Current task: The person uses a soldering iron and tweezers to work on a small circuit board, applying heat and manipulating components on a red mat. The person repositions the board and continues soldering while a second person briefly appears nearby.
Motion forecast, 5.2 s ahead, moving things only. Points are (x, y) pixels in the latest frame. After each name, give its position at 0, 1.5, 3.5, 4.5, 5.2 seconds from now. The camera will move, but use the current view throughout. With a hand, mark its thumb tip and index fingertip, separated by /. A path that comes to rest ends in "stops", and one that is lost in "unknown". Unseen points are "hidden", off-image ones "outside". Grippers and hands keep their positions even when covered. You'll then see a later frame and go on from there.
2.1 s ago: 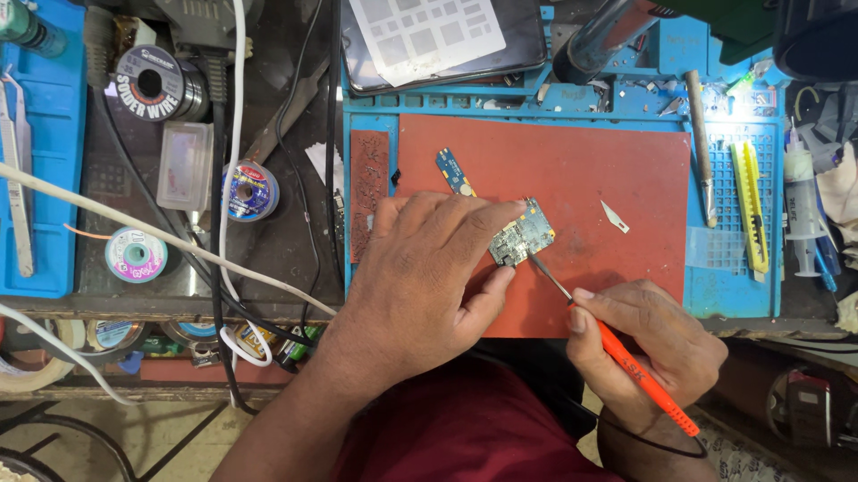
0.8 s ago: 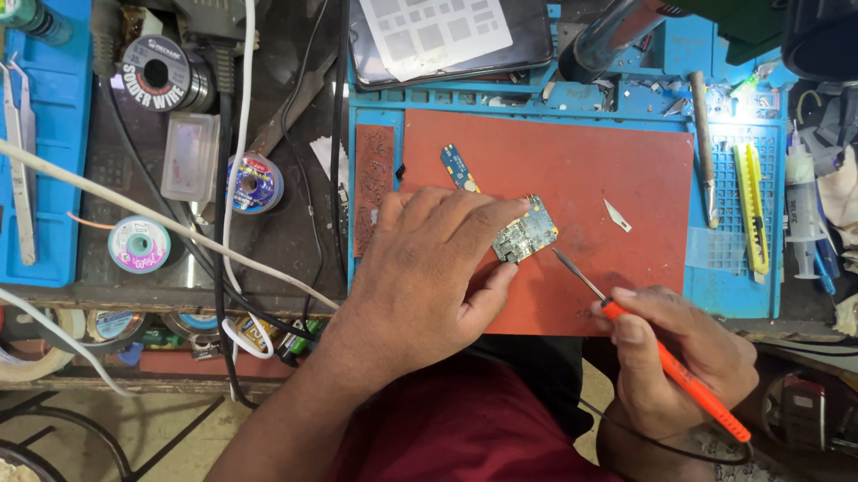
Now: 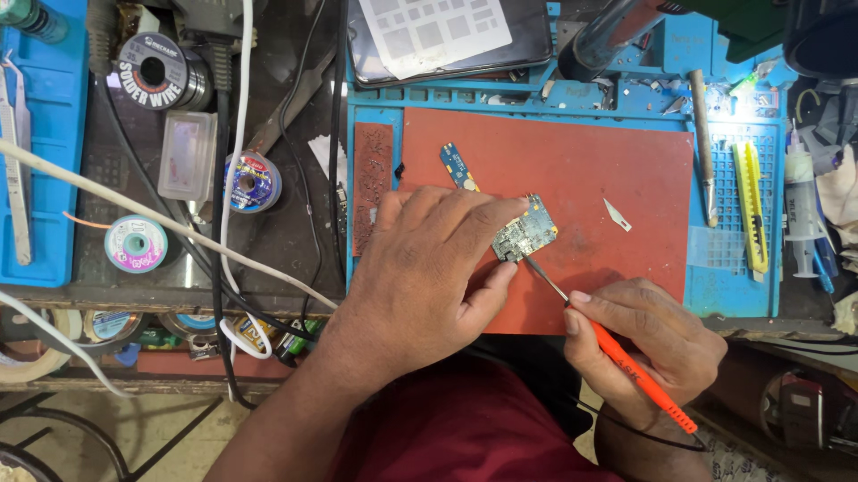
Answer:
orange-handled soldering iron: (619, 355) (654, 336) (654, 350) (635, 370) (629, 368)
right hand: (564, 305)/(582, 291) (594, 280)/(598, 281) (601, 288)/(605, 291) (584, 300)/(593, 301) (579, 300)/(588, 300)

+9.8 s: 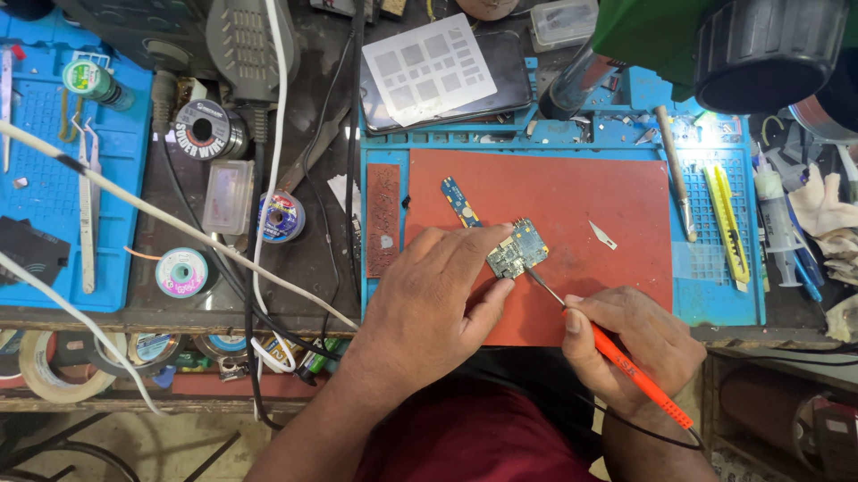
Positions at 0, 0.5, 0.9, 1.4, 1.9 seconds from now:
left hand: (510, 289)/(503, 228) (509, 290)/(503, 228) (508, 289)/(504, 230) (507, 289)/(503, 230) (513, 326)/(517, 262)

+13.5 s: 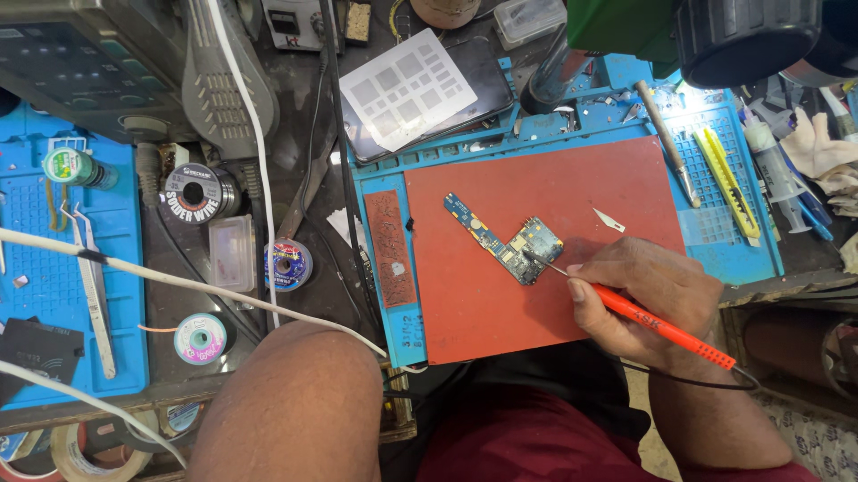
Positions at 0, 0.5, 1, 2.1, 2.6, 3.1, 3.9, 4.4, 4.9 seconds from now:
orange-handled soldering iron: (635, 313) (633, 326) (622, 315) (568, 324) hidden hidden (658, 303) (640, 325) (623, 314)
straight metal tweezers: hidden hidden hidden hidden hidden hidden outside (467, 304) (465, 318)
right hand: (571, 275)/(583, 274) (563, 288)/(572, 280) (568, 297)/(584, 286) (549, 321)/(554, 271) unknown

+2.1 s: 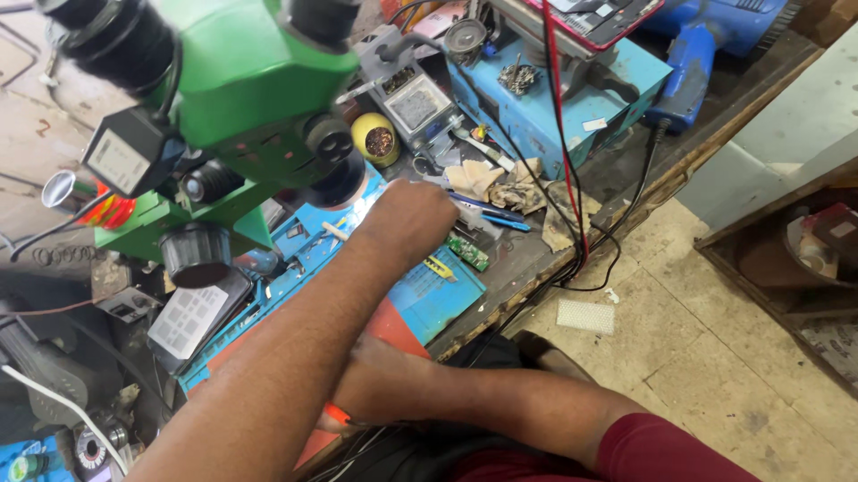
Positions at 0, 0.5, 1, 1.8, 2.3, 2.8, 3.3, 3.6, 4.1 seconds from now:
orange-handled soldering iron: (332, 411) hidden hidden (344, 373) (337, 395) (317, 395) stops
straight metal tweezers: hidden hidden hidden outside (222, 444) (233, 453) (225, 455) stops
left hand: (432, 221)/(427, 225) (446, 211)/(454, 202) (385, 406)/(402, 402) outside (245, 417)/(226, 413) (258, 414)/(232, 411) (252, 415)/(225, 413) stops

